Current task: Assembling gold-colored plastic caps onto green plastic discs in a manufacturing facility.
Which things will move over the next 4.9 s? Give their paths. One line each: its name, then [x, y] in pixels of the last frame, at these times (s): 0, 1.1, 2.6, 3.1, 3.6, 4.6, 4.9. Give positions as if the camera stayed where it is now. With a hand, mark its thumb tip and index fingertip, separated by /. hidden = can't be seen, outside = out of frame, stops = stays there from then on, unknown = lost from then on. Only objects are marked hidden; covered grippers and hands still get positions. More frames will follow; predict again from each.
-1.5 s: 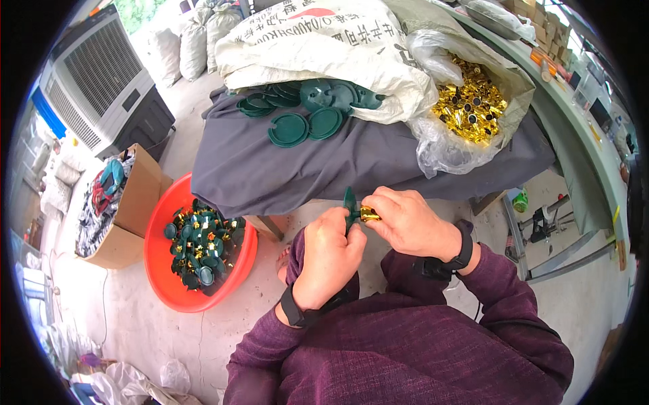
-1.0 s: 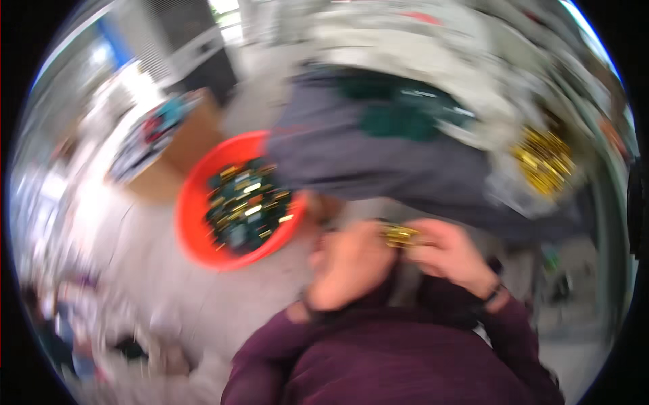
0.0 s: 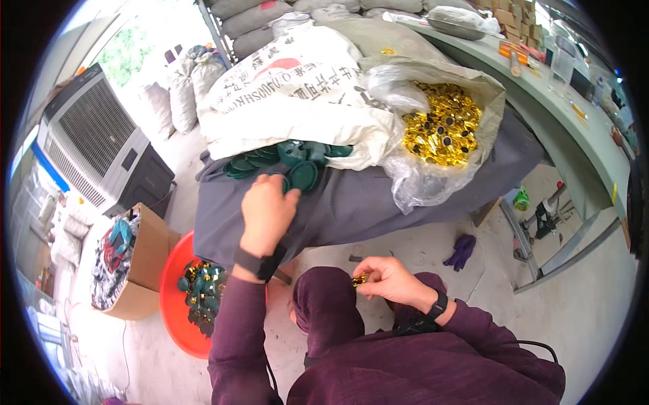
green plastic disc: [278, 183] [339, 262] hidden hidden hidden hidden hidden
green plastic disc: [302, 177] [302, 177] hidden [322, 256] [326, 267] hidden hidden
gold plastic cap: hidden hidden hidden [351, 254] [345, 270] hidden hidden
left hand: [296, 192]/[284, 183] [344, 279]/[337, 278] [283, 193]/[280, 195] [328, 266]/[331, 257] [332, 278]/[333, 273] [201, 226]/[188, 209] [293, 166]/[284, 155]
right hand: [357, 288]/[352, 278] [356, 273]/[351, 259] [476, 129]/[476, 115] [348, 265]/[340, 248] [348, 281]/[340, 263] [449, 165]/[451, 159] [442, 161]/[441, 152]

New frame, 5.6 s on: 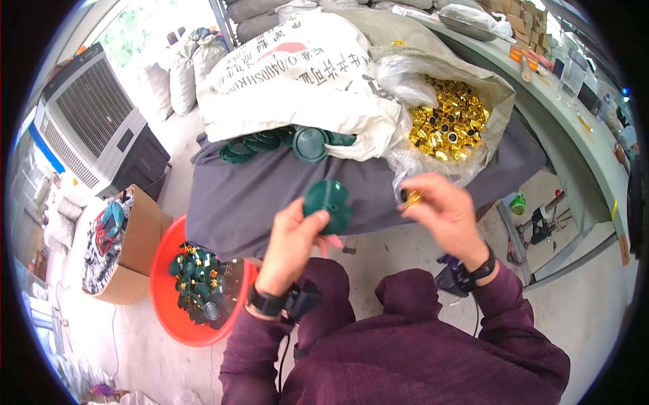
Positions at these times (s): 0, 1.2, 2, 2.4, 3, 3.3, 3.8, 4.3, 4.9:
green plastic disc: [328, 207] [339, 262] hidden hidden hidden hidden hidden hidden hidden
gold plastic cap: [411, 197] [353, 260] hidden hidden hidden hidden hidden hidden hidden
green plastic disc: [309, 143] [309, 143] [309, 143] [312, 135] [299, 218] [327, 246] [331, 260] [326, 265] hidden
gold plastic cap: hidden hidden hidden hidden hidden [388, 223] [355, 261] [341, 270] hidden
left hand: [323, 214]/[330, 204] [345, 284]/[342, 273] [253, 187]/[247, 168] [325, 148]/[307, 142] [302, 227]/[309, 207] [328, 256]/[336, 237] [344, 274]/[348, 253] [325, 286]/[324, 267] [275, 167]/[271, 150]
right hand: [412, 207]/[407, 188] [349, 271]/[349, 265] [448, 158]/[448, 154] [448, 163]/[447, 156] [451, 155]/[450, 150] [390, 231]/[385, 210] [356, 270]/[347, 252] [340, 273]/[334, 268] [455, 161]/[458, 152]

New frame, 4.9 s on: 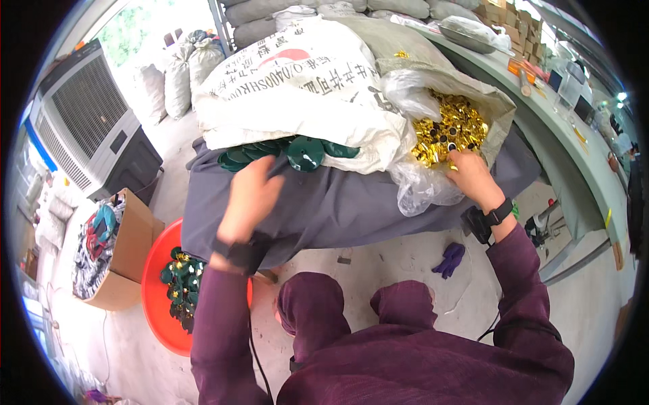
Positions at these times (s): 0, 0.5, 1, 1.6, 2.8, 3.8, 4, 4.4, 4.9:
green plastic disc: [305, 153] [298, 155] [300, 224] [319, 258] [323, 271] hidden hidden hidden hidden
gold plastic cap: hidden hidden [468, 144] [478, 183] [334, 274] hidden hidden hidden hidden
green plastic disc: hidden hidden [312, 179] [312, 179] [312, 179] [321, 177] [321, 174] [307, 172] [339, 252]
gold plastic cap: hidden hidden hidden hidden hidden hidden [445, 147] [440, 170] [363, 245]
left hand: [274, 178]/[269, 160] [298, 170]/[297, 167] [299, 238]/[301, 228] [323, 268]/[323, 253] [319, 289]/[316, 279] [314, 184]/[306, 168] [311, 184]/[306, 166] [311, 189]/[292, 170] [343, 260]/[345, 245]
right hand: [453, 173]/[456, 164] [461, 169]/[456, 154] [462, 151]/[466, 142] [471, 201]/[477, 180] [340, 277]/[340, 271] [447, 159]/[443, 139] [445, 158]/[445, 139] [439, 180]/[441, 164] [365, 256]/[357, 236]

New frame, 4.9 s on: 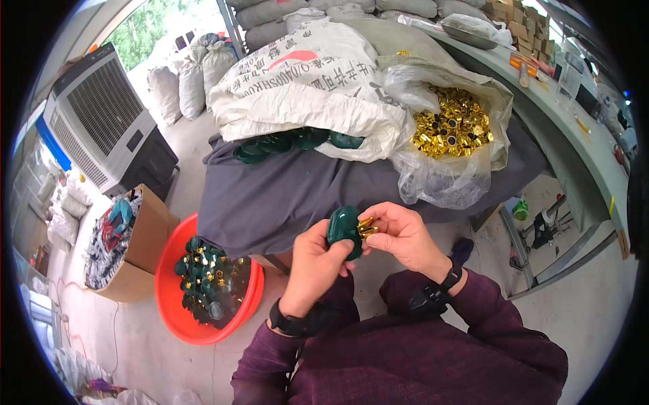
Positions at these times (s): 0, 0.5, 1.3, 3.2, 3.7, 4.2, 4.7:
green plastic disc: [344, 232] [348, 243] [337, 246] [266, 278] hidden hidden hidden
gold plastic cap: [367, 228] [364, 240] [348, 254] [280, 275] hidden hidden hidden
left hand: [349, 242]/[351, 228] [355, 259]/[354, 247] [341, 264]/[345, 252] [273, 286]/[278, 280] unknown
right hand: [369, 238]/[362, 219] [359, 249]/[359, 237] [352, 264]/[349, 245] [327, 278]/[330, 268] [364, 295]/[369, 281] [354, 306]/[362, 294] [380, 290]/[387, 285]

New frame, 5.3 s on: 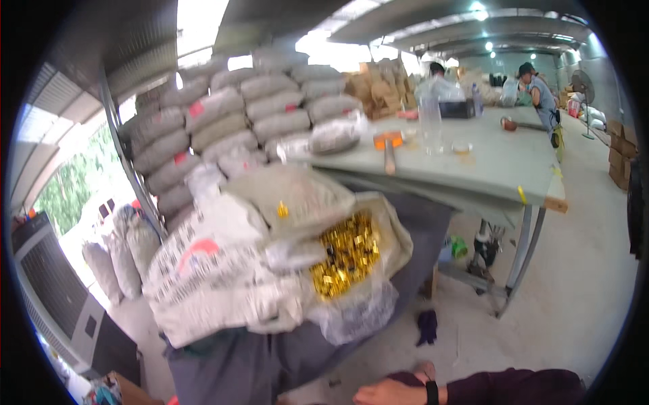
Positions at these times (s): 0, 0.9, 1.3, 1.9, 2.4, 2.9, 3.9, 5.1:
clear plastic bag of gold caps: [340, 265] [337, 254] [329, 265] [324, 265] [326, 270] [322, 276] [333, 265] [332, 265]
left hand: [127, 382]/[56, 270] [323, 310]/[316, 287] [294, 302]/[281, 290] [306, 302]/[295, 306] [282, 307]/[271, 293] [295, 247]/[255, 234] [278, 248]/[272, 240] [262, 342]/[258, 331]
right hand: outside/[363, 401] [334, 328]/[326, 299] [327, 277]/[335, 251] [297, 218]/[297, 230] [276, 194]/[271, 191] [267, 228]/[265, 222] [328, 253]/[317, 247] [308, 263]/[301, 261]

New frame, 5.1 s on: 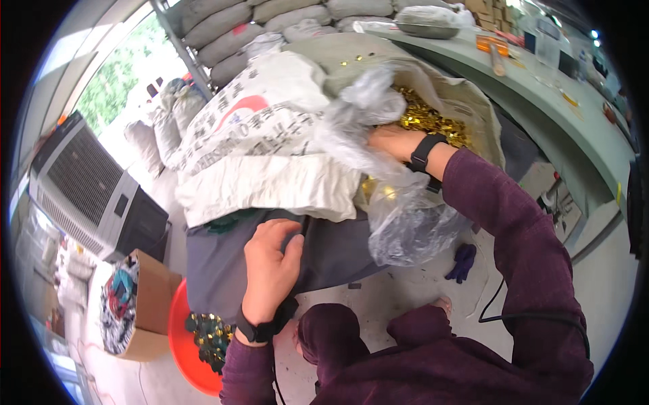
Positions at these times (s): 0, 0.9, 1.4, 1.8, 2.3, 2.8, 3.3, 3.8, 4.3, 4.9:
green plastic disc: hidden hidden hidden hidden [329, 309] [336, 315] [297, 316] hidden hidden hidden
gold plastic cap: hidden hidden hidden [404, 205] [351, 313] [350, 323] [313, 321] hidden hidden hidden
clear plastic bag of gold caps: [404, 162] [409, 161] [419, 163] stops
left hand: [297, 240]/[295, 226] [298, 195]/[292, 170] [294, 225]/[289, 215] [267, 242]/[261, 235] [332, 324]/[336, 312] [345, 339]/[338, 327] [300, 330]/[297, 321] [180, 302]/[169, 294] [202, 222]/[200, 215] [244, 226]/[225, 220]
right hand: [374, 152]/[366, 147] [375, 162]/[366, 155] [407, 158]/[403, 153] [402, 221]/[389, 196] [353, 322]/[344, 308] [351, 331]/[346, 321] [346, 319]/[348, 302] [452, 165]/[449, 156] [418, 175]/[414, 172] [428, 167]/[427, 160]

